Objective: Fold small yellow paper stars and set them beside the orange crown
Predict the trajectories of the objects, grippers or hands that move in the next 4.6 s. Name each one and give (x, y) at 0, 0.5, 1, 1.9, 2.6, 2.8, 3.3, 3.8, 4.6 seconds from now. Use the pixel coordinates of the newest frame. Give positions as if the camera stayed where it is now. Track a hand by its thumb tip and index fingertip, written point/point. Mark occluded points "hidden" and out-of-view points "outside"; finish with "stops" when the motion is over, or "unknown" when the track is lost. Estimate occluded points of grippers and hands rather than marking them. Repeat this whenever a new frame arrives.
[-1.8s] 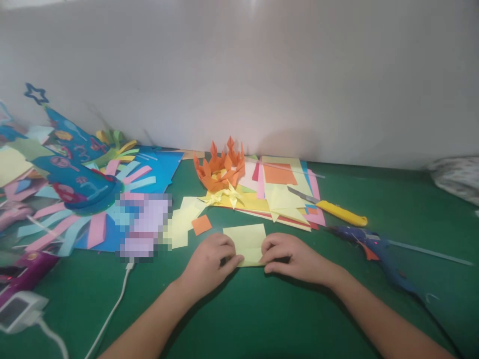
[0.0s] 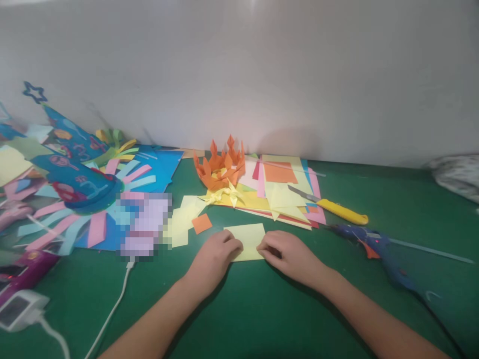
left hand: (238, 247)/(241, 255) (240, 256)/(248, 260) (237, 257)/(248, 262) (223, 263)/(237, 273) (243, 255)/(241, 256) (243, 254)/(242, 256) (243, 252)/(242, 254) (243, 254)/(242, 256) (242, 250)/(244, 258)
right hand: (264, 248)/(267, 259) (264, 248)/(265, 257) (258, 255)/(257, 258) (270, 255)/(282, 266) (255, 245)/(246, 222) (256, 245)/(247, 223) (261, 239)/(251, 237) (257, 248)/(251, 246) (258, 250)/(252, 251)

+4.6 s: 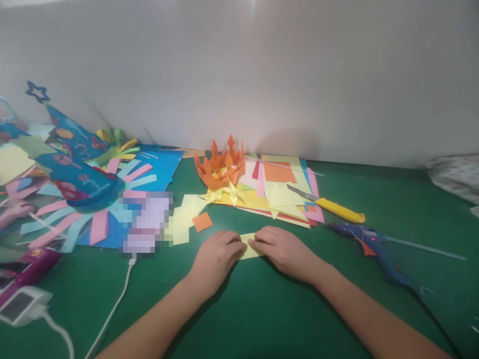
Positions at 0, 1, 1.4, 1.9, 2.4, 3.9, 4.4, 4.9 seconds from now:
pale yellow folding paper: (247, 246) (249, 245) (247, 245) (237, 248) (241, 245) (245, 245) stops
left hand: (242, 248)/(244, 255) (241, 248)/(242, 256) (241, 248)/(243, 255) (234, 253)/(227, 255) (243, 248)/(241, 233) (238, 244)/(244, 237) (235, 245)/(228, 240) (233, 238)/(233, 238)
right hand: (257, 248)/(252, 248) (270, 235)/(261, 240) (263, 242)/(249, 232) (254, 249)/(241, 240) (253, 250)/(239, 240) (252, 243)/(247, 239) (264, 233)/(264, 240) (257, 243)/(247, 235)

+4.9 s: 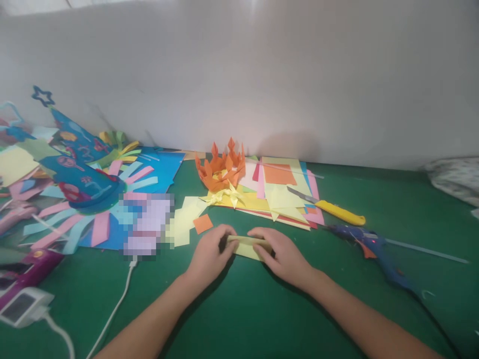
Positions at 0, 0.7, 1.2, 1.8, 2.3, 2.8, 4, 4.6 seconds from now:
pale yellow folding paper: (246, 246) (245, 257) (246, 247) (246, 247) (246, 248) (248, 253) (244, 245) (252, 251)
left hand: (233, 240)/(233, 240) (243, 243)/(243, 237) (245, 245)/(249, 241) (247, 247)/(245, 247) (247, 247)/(242, 234) (250, 252)/(239, 246) (244, 241)/(234, 233) (248, 247)/(236, 238)
right hand: (257, 245)/(247, 237) (251, 260)/(237, 261) (248, 254)/(249, 260) (248, 250)/(260, 253) (251, 247)/(257, 244) (252, 242)/(260, 249) (250, 258)/(257, 253) (261, 250)/(249, 250)

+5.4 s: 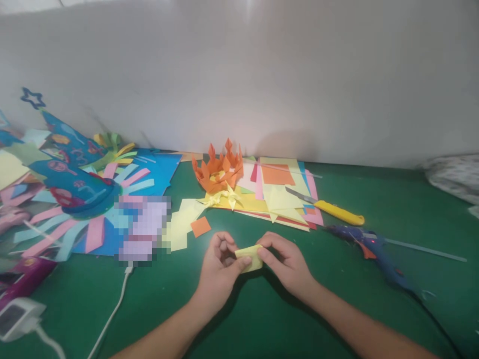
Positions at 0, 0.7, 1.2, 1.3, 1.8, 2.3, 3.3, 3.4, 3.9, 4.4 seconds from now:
pale yellow folding paper: (249, 258) (249, 252) (248, 255) (249, 255) (251, 256) (247, 259) (254, 265) (253, 264) (255, 246) (250, 254)
left hand: (253, 255)/(233, 246) (237, 259)/(250, 268) (246, 264)/(259, 270) (248, 266)/(261, 271) (248, 270)/(259, 276) (240, 272)/(247, 284) (245, 269)/(248, 276) (243, 265)/(247, 272) (230, 238)/(231, 235) (246, 250)/(239, 257)
right hand: (258, 247)/(260, 258) (259, 254)/(257, 244) (255, 246)/(258, 244) (256, 245)/(258, 245) (259, 240)/(262, 251) (257, 248)/(263, 260) (260, 242)/(270, 261) (260, 242)/(268, 260) (264, 239)/(268, 260) (253, 247)/(255, 254)

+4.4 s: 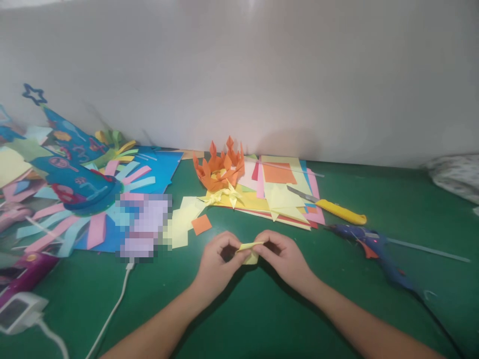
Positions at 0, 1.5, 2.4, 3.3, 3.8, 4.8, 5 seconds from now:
pale yellow folding paper: (250, 252) (244, 239) (246, 234) (244, 246) (244, 242) stops
left hand: (246, 249)/(239, 255) (249, 248)/(243, 242) (240, 246)/(234, 232) (242, 255)/(237, 248) (245, 265)/(242, 261) (240, 251)/(239, 245) (238, 248)/(238, 245)
right hand: (253, 245)/(255, 252) (250, 246)/(253, 243) (255, 239)/(259, 232) (250, 264)/(248, 258) (254, 255)/(250, 259) (256, 245)/(255, 244) (256, 244)/(258, 246)

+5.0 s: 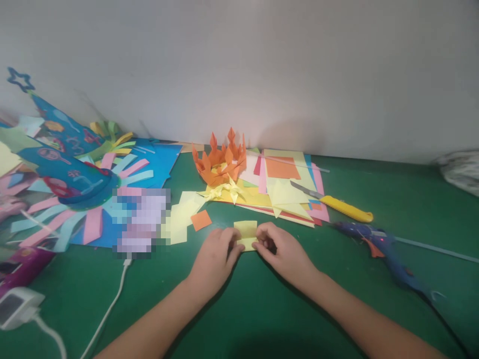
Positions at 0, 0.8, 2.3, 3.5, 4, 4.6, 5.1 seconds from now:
left hand: (239, 245)/(239, 241) (238, 242)/(236, 243) (240, 244)/(240, 235) (238, 239)/(235, 232) (245, 237)/(239, 236) (246, 235)/(237, 230) (254, 243)/(247, 231)
right hand: (258, 241)/(260, 243) (255, 241)/(257, 245) (256, 241)/(254, 237) (255, 238)/(254, 228) (255, 236)/(255, 238) (257, 235)/(268, 249) (254, 239)/(266, 255)

